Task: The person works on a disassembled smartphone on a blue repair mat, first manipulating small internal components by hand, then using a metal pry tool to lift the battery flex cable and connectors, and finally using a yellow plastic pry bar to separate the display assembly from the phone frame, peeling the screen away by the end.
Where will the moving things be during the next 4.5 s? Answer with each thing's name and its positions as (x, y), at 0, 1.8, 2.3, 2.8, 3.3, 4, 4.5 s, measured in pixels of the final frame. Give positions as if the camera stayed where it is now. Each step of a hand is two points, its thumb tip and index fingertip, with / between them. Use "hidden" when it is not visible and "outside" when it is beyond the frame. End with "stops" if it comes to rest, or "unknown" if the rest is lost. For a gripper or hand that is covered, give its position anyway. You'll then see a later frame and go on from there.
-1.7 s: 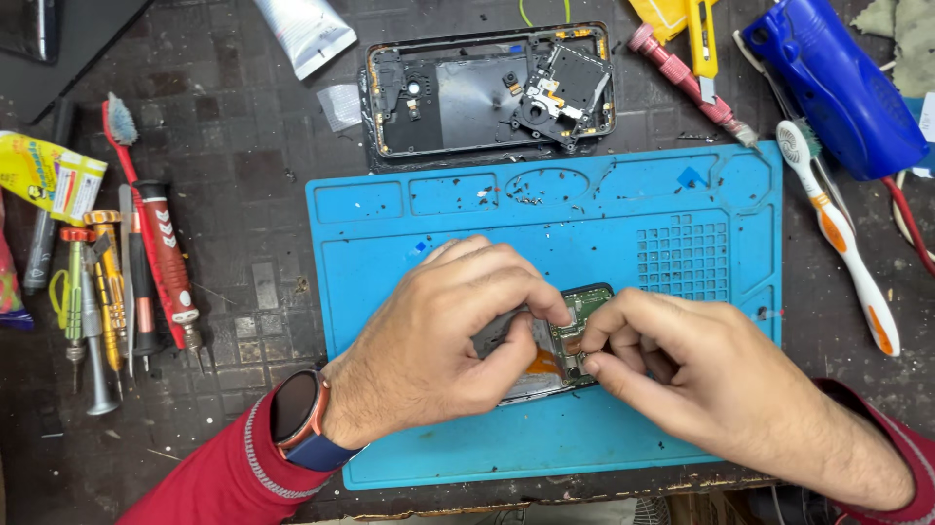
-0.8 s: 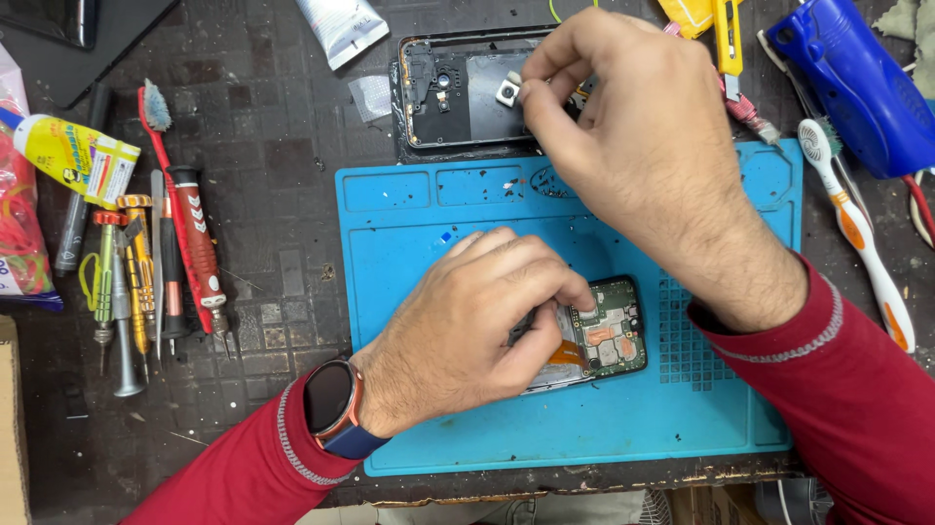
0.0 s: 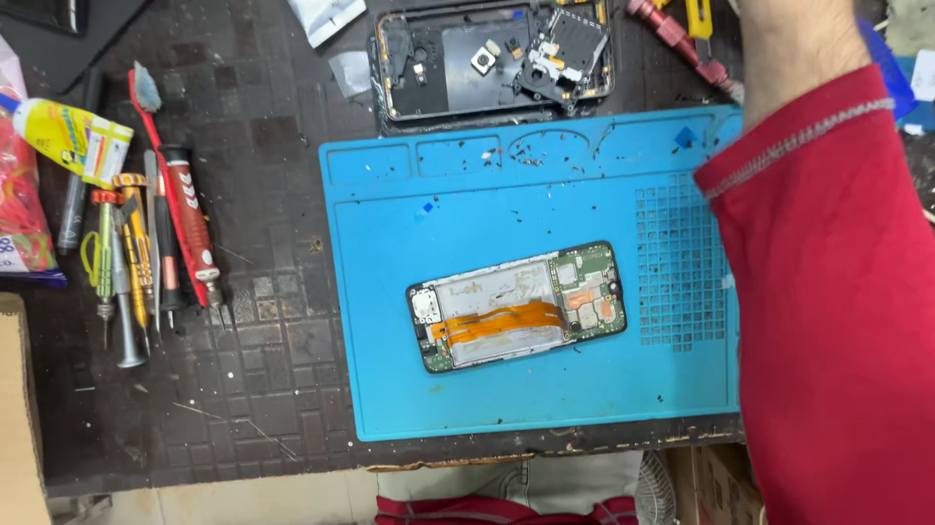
opened phone frame with orange flex cable: (516, 308) (516, 308) (453, 311) (590, 317) (566, 327) (539, 317) (550, 313)
green phone motherboard: (589, 293) (589, 293) (599, 305) (607, 315) (598, 316) (577, 279) (560, 236)
long metal tweezers: (781, 72) (781, 72) (781, 72) (781, 72) (781, 72) (791, 84) (797, 92)
white and orange toothbrush: (825, 206) (825, 206) (825, 206) (825, 206) (825, 206) (825, 206) (810, 245)
blue glue gun: (888, 73) (888, 73) (888, 73) (888, 73) (845, 61) (872, 59) (855, 44)
right hand: (729, 14)/(740, 23) (632, 457)/(615, 449) (783, 53)/(787, 56) (878, 62)/(871, 89) (829, 122)/(841, 109) (875, 97)/(861, 120) (748, 148)/(801, 132)

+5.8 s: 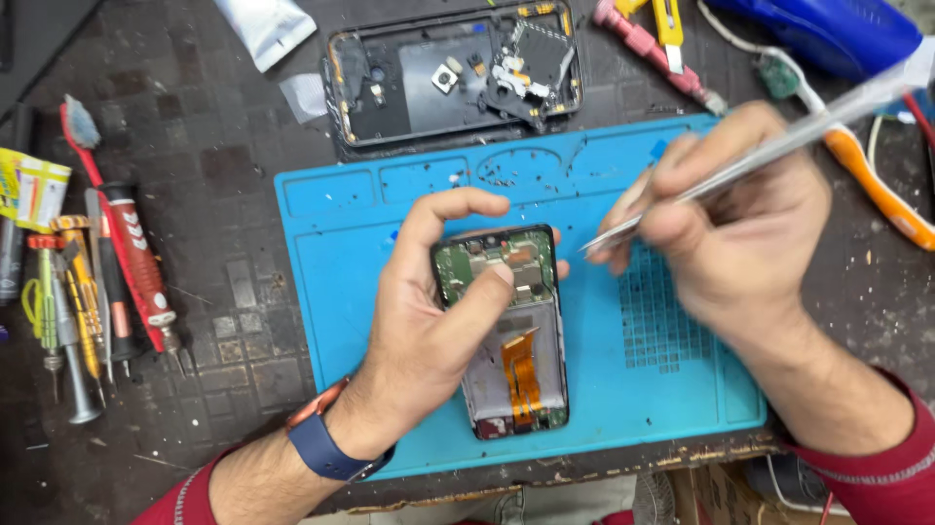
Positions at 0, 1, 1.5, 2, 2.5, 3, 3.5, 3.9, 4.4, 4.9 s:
long metal tweezers: (760, 156) (717, 261) (713, 250) (703, 236) (598, 261) (565, 293) (740, 224) (721, 236) (724, 204) (708, 190)
left hand: (505, 270)/(498, 233) (511, 254)/(495, 227) (513, 250)/(498, 225) (514, 250)/(496, 223) (523, 256)/(502, 224) (531, 262)/(514, 238) (515, 254)/(494, 227) (505, 250)/(487, 225) (504, 247)/(482, 224) (502, 246)/(480, 219)
right hand: (654, 219)/(674, 178) (599, 274)/(644, 246) (612, 272)/(661, 244) (617, 282)/(653, 238) (600, 249)/(591, 225) (599, 271)/(573, 252) (643, 273)/(633, 256) (624, 263)/(625, 235) (629, 259)/(633, 232) (614, 259)/(615, 238)

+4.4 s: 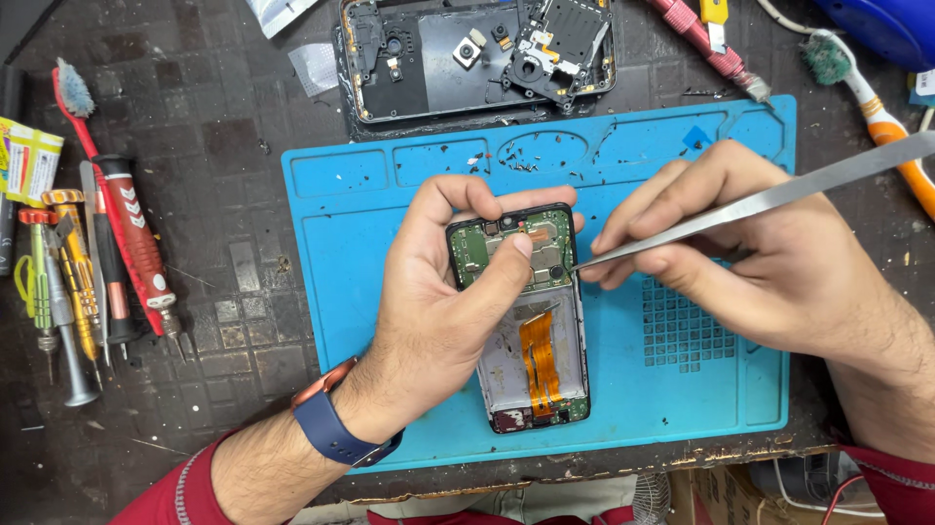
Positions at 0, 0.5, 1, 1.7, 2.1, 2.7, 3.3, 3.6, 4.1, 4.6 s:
green phone motherboard: (511, 252) (508, 250) (508, 250) (517, 260) (526, 265) (528, 264) (523, 263) (531, 264) (538, 270) (667, 87)
long metal tweezers: (760, 201) (742, 186) (708, 184) (772, 150) (749, 197) (750, 213) (741, 207) (738, 202) (726, 185) (818, 70)
left hand: (521, 240)/(499, 214) (519, 238)/(497, 209) (520, 240)/(495, 211) (555, 277)/(502, 219) (571, 295)/(517, 219) (559, 285)/(518, 214) (563, 294)/(514, 215) (577, 319)/(522, 233) (585, 333)/(523, 227) (587, 319)/(523, 212)
right hand: (654, 256)/(660, 229) (637, 256)/(639, 234) (629, 243)/(632, 228) (698, 207)/(724, 175) (663, 214)/(712, 173) (647, 236)/(698, 195) (643, 245)/(685, 207) (645, 242)/(676, 205) (666, 220)/(693, 188) (812, 86)/(839, 95)

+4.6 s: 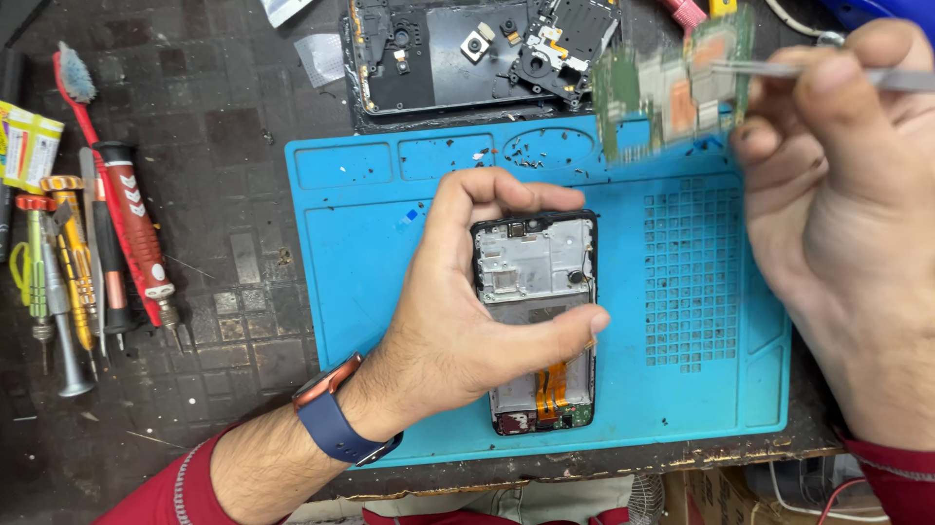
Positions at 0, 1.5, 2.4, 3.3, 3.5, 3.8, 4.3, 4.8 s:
opened phone frame with orange flex cable: (538, 321) (556, 343) (553, 339) (551, 338) (550, 344) (552, 344) (546, 334) (543, 325)
green phone motherboard: (673, 88) (592, 19) stops
long metal tweezers: (825, 74) (730, 315) (729, 272) (744, 287) (760, 271) (796, 137) (641, 218) (634, 206)
tiny front camera module: (516, 229) (551, 249) (549, 246) hidden hidden hidden hidden hidden
small round vibration motor: (576, 277) (600, 301) (594, 296) (595, 294) (591, 300) (594, 302) (587, 293) (584, 286)
left hand: (590, 318)/(528, 210) (568, 280)/(556, 217) (559, 275)/(554, 220) (556, 251)/(556, 253) (557, 251)/(560, 253) (525, 227)/(552, 233) (500, 222)/(512, 227) (388, 59)/(382, 31)
right hand: (820, 90)/(846, 99) (633, 322)/(669, 276) (641, 271)/(695, 229) (652, 298)/(716, 249) (747, 292)/(776, 241) (779, 173)/(729, 208) (611, 263)/(604, 260) (607, 253)/(597, 251)

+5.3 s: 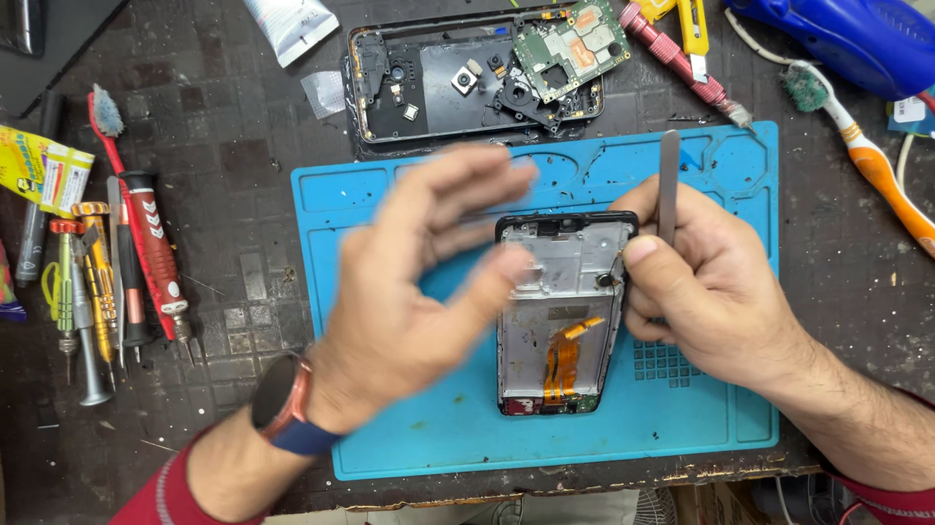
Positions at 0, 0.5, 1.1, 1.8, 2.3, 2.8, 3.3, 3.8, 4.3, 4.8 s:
opened phone frame with orange flex cable: (558, 314) (524, 300) (519, 313) (530, 314) (527, 314) (526, 327) (527, 331) (533, 334) (539, 346) (537, 343)
long metal tweezers: (668, 197) (718, 180) (718, 180) (721, 276) (701, 325) (671, 347) (681, 343) (683, 340) (677, 348) (684, 356)
small round vibration motor: (605, 280) (561, 258) (552, 261) (544, 268) (539, 262) (531, 267) (528, 269) (528, 269) (528, 274) (532, 279)
left hand: (522, 253)/(491, 154) (548, 291)/(501, 203) (547, 292)/(504, 204) (539, 288)/(472, 241) (524, 270)/(527, 193) (512, 263)/(519, 202) (508, 268)/(517, 205) (512, 278)/(516, 205) (512, 280)/(520, 209) (516, 286)/(526, 216)
right hand: (634, 245)/(611, 241) (689, 211)/(673, 200) (648, 228)/(698, 160) (616, 282)/(681, 250) (598, 309)/(665, 290) (586, 325)/(653, 323) (587, 324)/(658, 316) (586, 319)/(645, 316) (581, 328)/(642, 314) (572, 331)/(644, 324)

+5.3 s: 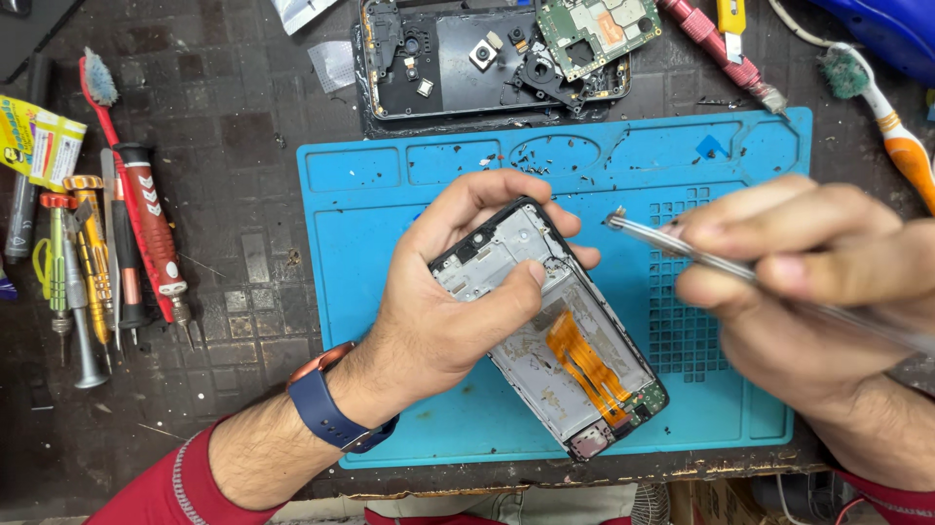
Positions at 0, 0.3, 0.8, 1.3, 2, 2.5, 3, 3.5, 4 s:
opened phone frame with orange flex cable: (549, 328) (550, 329) (550, 329) (557, 327) (551, 317) (550, 307) (537, 273) (540, 264) (561, 298)
long metal tweezers: (767, 280) (800, 181) (705, 127) (672, 96) (706, 141) (623, 232) (642, 217) (637, 182) (716, 156)
small round vibration motor: (614, 219) (657, 125) (528, 75) (501, 73) stops
left hand: (531, 273)/(544, 199) (535, 271)/(552, 198) (534, 268)/(551, 194) (543, 270)/(559, 198) (457, 212)/(522, 179) (467, 223)/(508, 177) (458, 254)/(474, 142) (520, 245)/(513, 175) (555, 277)/(547, 207)
right hand: (684, 273)/(764, 252) (728, 170)/(768, 160) (611, 106)/(689, 92) (582, 78)/(625, 59) (679, 190)/(671, 197) (619, 271)/(641, 267) (643, 266)/(648, 271) (632, 235)/(648, 221) (710, 187)/(685, 162)

